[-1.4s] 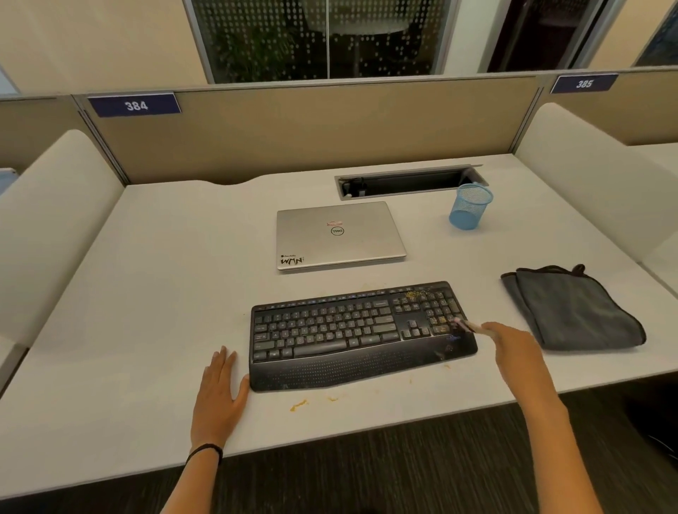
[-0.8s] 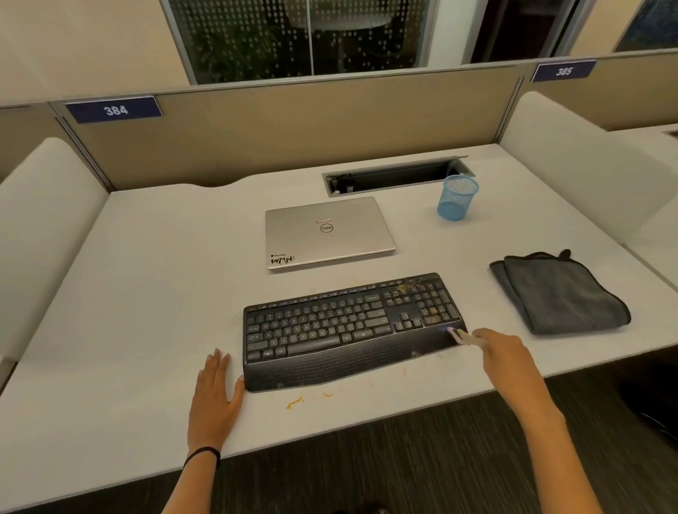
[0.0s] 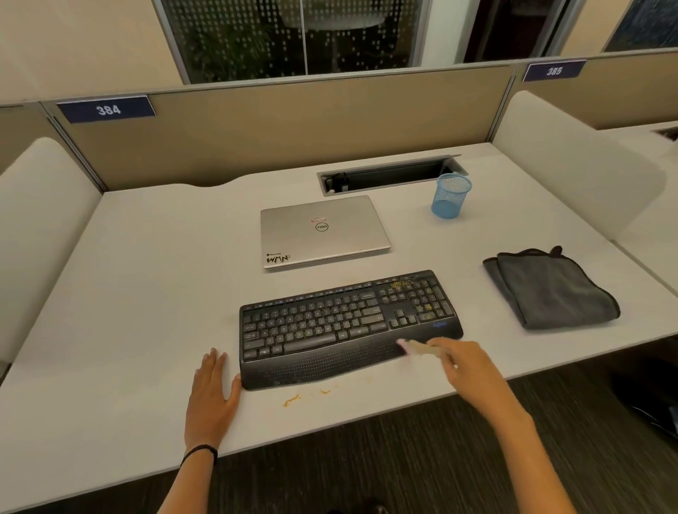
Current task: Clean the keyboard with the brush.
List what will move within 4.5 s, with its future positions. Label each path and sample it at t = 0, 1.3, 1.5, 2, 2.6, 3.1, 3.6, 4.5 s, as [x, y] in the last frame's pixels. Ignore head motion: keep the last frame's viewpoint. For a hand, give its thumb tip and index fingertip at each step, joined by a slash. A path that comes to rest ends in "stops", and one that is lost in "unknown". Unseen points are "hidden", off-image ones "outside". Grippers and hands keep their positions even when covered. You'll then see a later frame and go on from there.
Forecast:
small wooden brush with pink bristles: [421, 348] [411, 347] [359, 366] [387, 342] [388, 336] [336, 382] [443, 302] [444, 320]
right hand: [434, 349]/[420, 344] [413, 366]/[407, 341] [366, 383]/[354, 348] [387, 372]/[381, 350] [393, 355]/[381, 332] [360, 386]/[338, 368] [463, 320]/[455, 306] [470, 323]/[449, 310]

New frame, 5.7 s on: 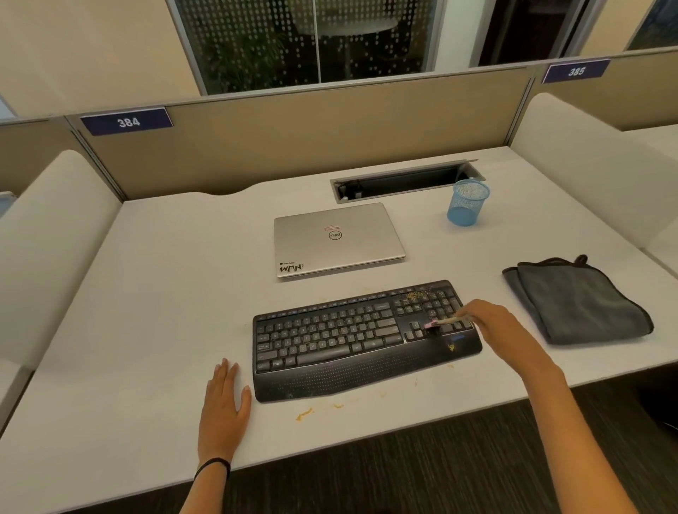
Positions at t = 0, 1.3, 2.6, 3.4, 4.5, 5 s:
small wooden brush with pink bristles: [447, 320] [463, 322] [469, 322] [465, 320] [449, 292] [455, 297]
right hand: [475, 328]/[458, 318] [485, 332]/[472, 315] [496, 332]/[476, 316] [487, 330]/[469, 313] [468, 300]/[455, 293] [479, 292]/[467, 292]

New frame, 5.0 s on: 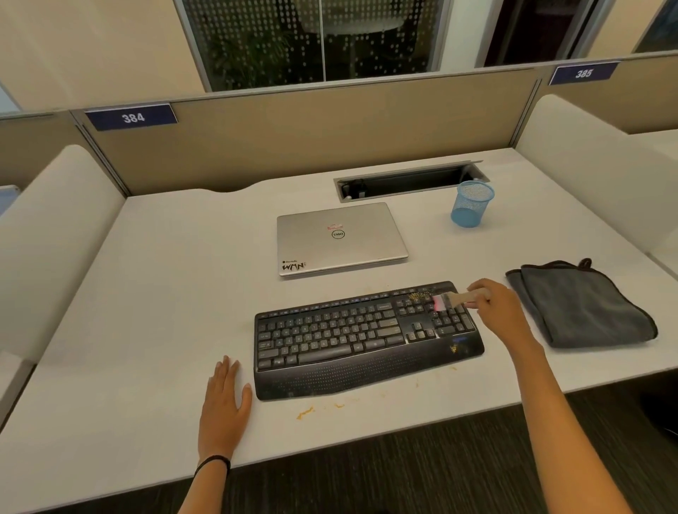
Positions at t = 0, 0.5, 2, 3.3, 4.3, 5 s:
small wooden brush with pink bristles: [458, 299] [476, 294] [422, 283] [424, 288] [431, 283] [432, 287]
right hand: [483, 294]/[470, 294] [499, 294]/[490, 286] [438, 281]/[430, 277] [451, 280]/[439, 278] [455, 271]/[442, 273] [455, 273]/[444, 273]

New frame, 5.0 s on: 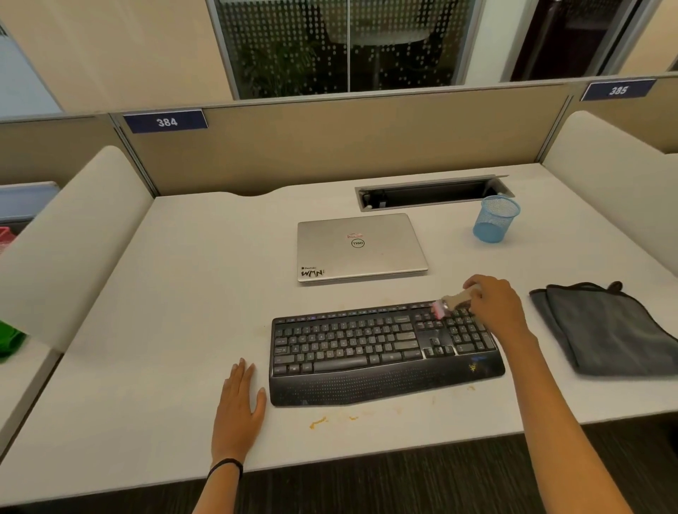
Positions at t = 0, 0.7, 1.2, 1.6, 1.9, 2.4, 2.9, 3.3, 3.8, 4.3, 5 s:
small wooden brush with pink bristles: [453, 302] [433, 308] [435, 310] [440, 312] [444, 296] [455, 298] [436, 289] [451, 299] [441, 300] [451, 285] [446, 294]
right hand: [478, 289]/[466, 289] [451, 292]/[443, 289] [449, 296]/[441, 292] [459, 295]/[448, 298] [467, 287]/[455, 285] [481, 291]/[468, 289] [460, 287]/[449, 280] [477, 293]/[466, 288] [469, 287]/[457, 289] [478, 275]/[465, 275] [465, 282]/[454, 284]

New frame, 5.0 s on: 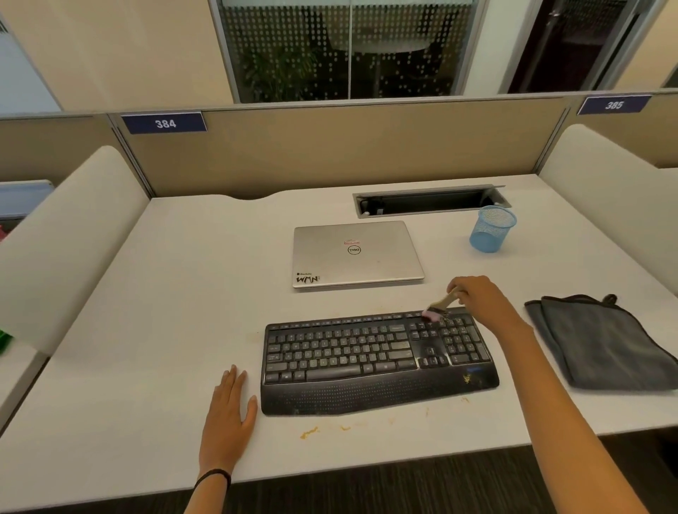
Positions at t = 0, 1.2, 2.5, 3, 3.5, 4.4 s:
small wooden brush with pink bristles: [442, 304] [395, 291] [448, 298] [459, 290] [461, 290] [453, 299]
left hand: [253, 400]/[240, 370] [258, 383]/[246, 359] [269, 336]/[261, 318] [268, 347]/[257, 328] stops
right hand: [461, 292]/[449, 294] [417, 282]/[408, 284] [475, 300]/[468, 296] [487, 284]/[476, 284] [485, 279]/[475, 280] [469, 287]/[459, 289]

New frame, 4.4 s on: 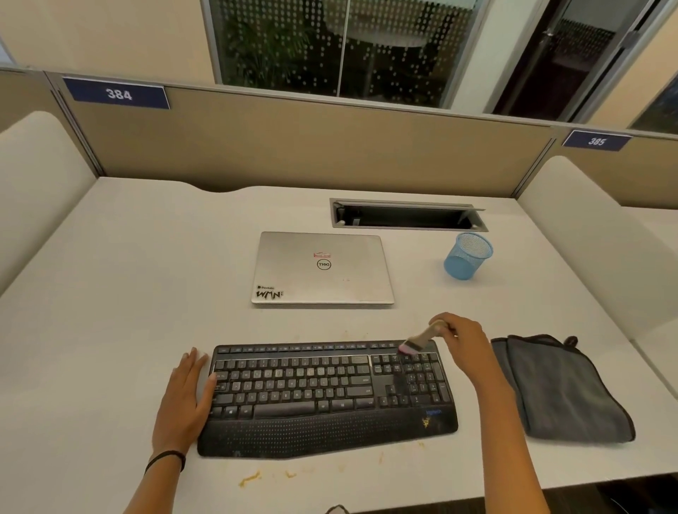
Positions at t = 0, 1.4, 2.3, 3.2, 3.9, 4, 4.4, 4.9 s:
small wooden brush with pink bristles: [422, 338] [431, 330] [417, 327] [444, 334] [443, 331] [435, 337] [446, 327] [464, 335]
right hand: [439, 327]/[429, 327] [452, 327]/[440, 328] [446, 320]/[434, 322] [475, 327]/[463, 337] [475, 327]/[462, 329] [468, 330]/[456, 330] [477, 324]/[468, 317] [492, 333]/[483, 326]

